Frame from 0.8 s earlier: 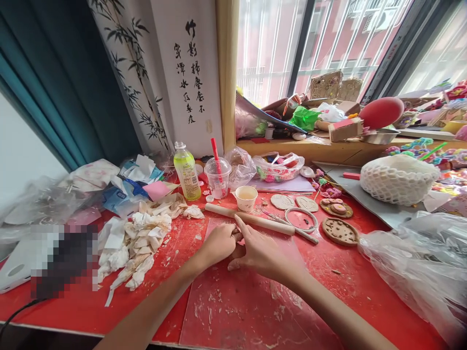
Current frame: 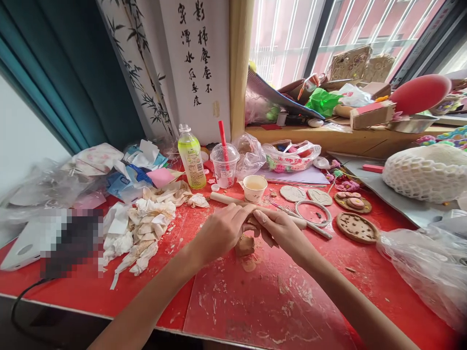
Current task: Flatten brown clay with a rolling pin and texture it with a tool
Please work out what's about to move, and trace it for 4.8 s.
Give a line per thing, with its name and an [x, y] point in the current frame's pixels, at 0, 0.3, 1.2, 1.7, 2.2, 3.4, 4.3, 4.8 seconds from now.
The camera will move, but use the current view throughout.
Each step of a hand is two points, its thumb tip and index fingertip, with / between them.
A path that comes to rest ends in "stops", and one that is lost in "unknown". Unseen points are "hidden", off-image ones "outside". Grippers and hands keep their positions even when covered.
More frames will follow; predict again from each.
small brown clay piece: [252, 222] [248, 227] [230, 204] [228, 210] hidden hidden hidden [237, 214]
left hand: [250, 225]/[255, 211] [242, 222]/[244, 230] [236, 201]/[235, 206] [232, 205]/[236, 213] [238, 206]/[242, 196] [244, 216]/[252, 211] [244, 214]/[252, 210] [239, 215]/[251, 208]
right hand: [253, 210]/[252, 228] [250, 214]/[262, 245] [257, 213]/[249, 214] [256, 214]/[260, 224] [267, 216]/[257, 211] [265, 234]/[253, 234] [272, 252]/[251, 248] [269, 248]/[258, 242]

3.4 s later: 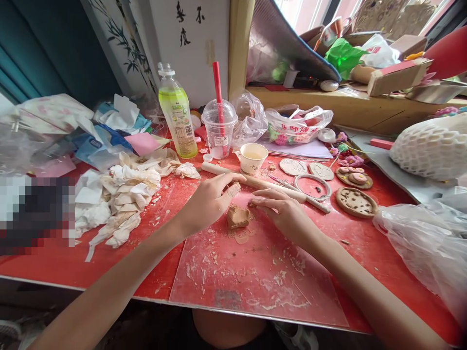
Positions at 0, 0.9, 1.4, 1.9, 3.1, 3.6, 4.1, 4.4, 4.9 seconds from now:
small brown clay piece: hidden hidden [231, 184] [233, 187] [236, 196] [239, 194] [237, 192] [238, 189] [241, 184]
left hand: [239, 185]/[248, 181] [238, 183]/[248, 180] [232, 185]/[248, 177] [232, 188]/[249, 182] [239, 193]/[253, 191] [241, 195]/[252, 191] [237, 194]/[252, 190] [239, 195]/[253, 192] [241, 189]/[249, 179]
right hand: [260, 206]/[247, 207] [266, 224]/[244, 220] [264, 220]/[252, 214] [263, 224]/[255, 218] [259, 218]/[258, 217] [260, 215]/[252, 215] [258, 233]/[252, 233] [258, 232]/[257, 232] [253, 183]/[251, 197]

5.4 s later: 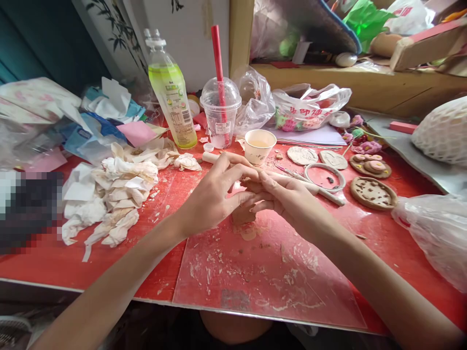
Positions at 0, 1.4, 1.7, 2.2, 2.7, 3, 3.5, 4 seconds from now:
small brown clay piece: hidden [250, 199] [251, 183] [250, 187] [232, 180] [233, 179] [235, 184] [236, 177]
left hand: [252, 191]/[261, 177] [250, 193]/[248, 203] [256, 190]/[258, 161] [247, 189]/[250, 177] [233, 177]/[236, 188] [254, 180]/[239, 187] [239, 184]/[246, 185] [246, 186]/[243, 177]
right hand: [261, 173]/[242, 185] [254, 188]/[260, 208] [266, 176]/[243, 175] [271, 175]/[238, 183] [290, 155]/[267, 184] [293, 155]/[269, 184] [283, 163]/[266, 189] [278, 165]/[263, 189]

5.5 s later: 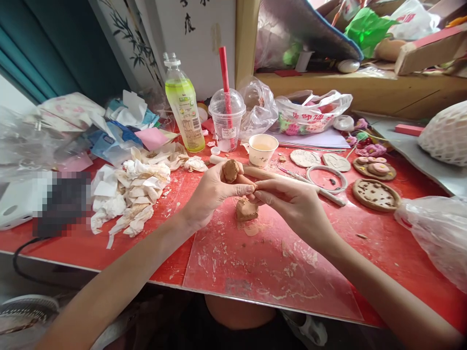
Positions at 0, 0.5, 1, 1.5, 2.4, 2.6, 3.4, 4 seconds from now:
small brown clay piece: [231, 171] [233, 174] [228, 170] [238, 170] [239, 181] [240, 183] [243, 184] [230, 187]
left hand: [257, 189]/[239, 181] [260, 187]/[247, 185] [253, 180]/[250, 174] [243, 166]/[254, 162] [255, 188]/[254, 178] [255, 191]/[253, 184] [255, 192]/[254, 186] [245, 171]/[242, 181]
right hand: [257, 193]/[248, 190] [264, 189]/[259, 195] [277, 175]/[270, 185] [267, 178]/[255, 179] [254, 196]/[249, 199] [254, 197]/[248, 196] [259, 193]/[249, 193] [261, 194]/[255, 197]

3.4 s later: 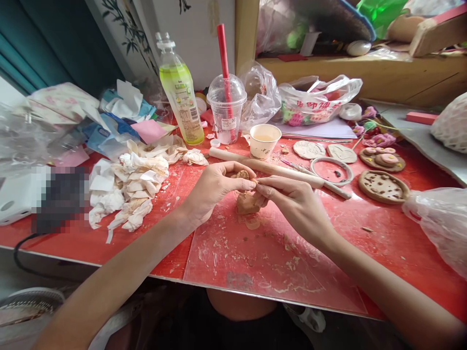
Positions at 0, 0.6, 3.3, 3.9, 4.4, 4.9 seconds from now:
small brown clay piece: [243, 177] [229, 180] [227, 166] [261, 192] [259, 192] [256, 192]
left hand: [256, 184]/[255, 179] [246, 163]/[243, 174] [235, 160]/[238, 175] [256, 222]/[276, 182] [260, 212]/[264, 183] [266, 201]/[268, 192]

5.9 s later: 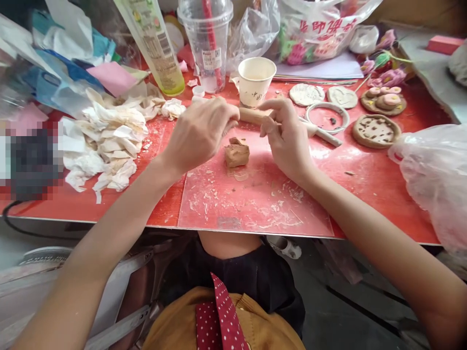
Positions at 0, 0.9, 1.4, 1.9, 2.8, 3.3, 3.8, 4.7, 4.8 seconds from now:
brown clay lump: [236, 156] [236, 156] [236, 156] [236, 156] [234, 153] [238, 150] [237, 148] [237, 147] [234, 145]
left hand: [235, 124]/[234, 120] [243, 138]/[249, 97] [245, 137]/[241, 118] [238, 134]/[247, 125] [239, 172]/[234, 149] [234, 149]/[235, 144] [239, 154]/[239, 144] [235, 134]/[236, 139] [235, 133]/[235, 139]
right hand: [264, 117]/[258, 117] [268, 117]/[264, 100] [265, 117]/[268, 118] [274, 114]/[261, 115] [240, 156]/[228, 135] [242, 147]/[235, 141] [249, 136]/[233, 127] [240, 144]/[230, 142] [240, 144]/[230, 142]

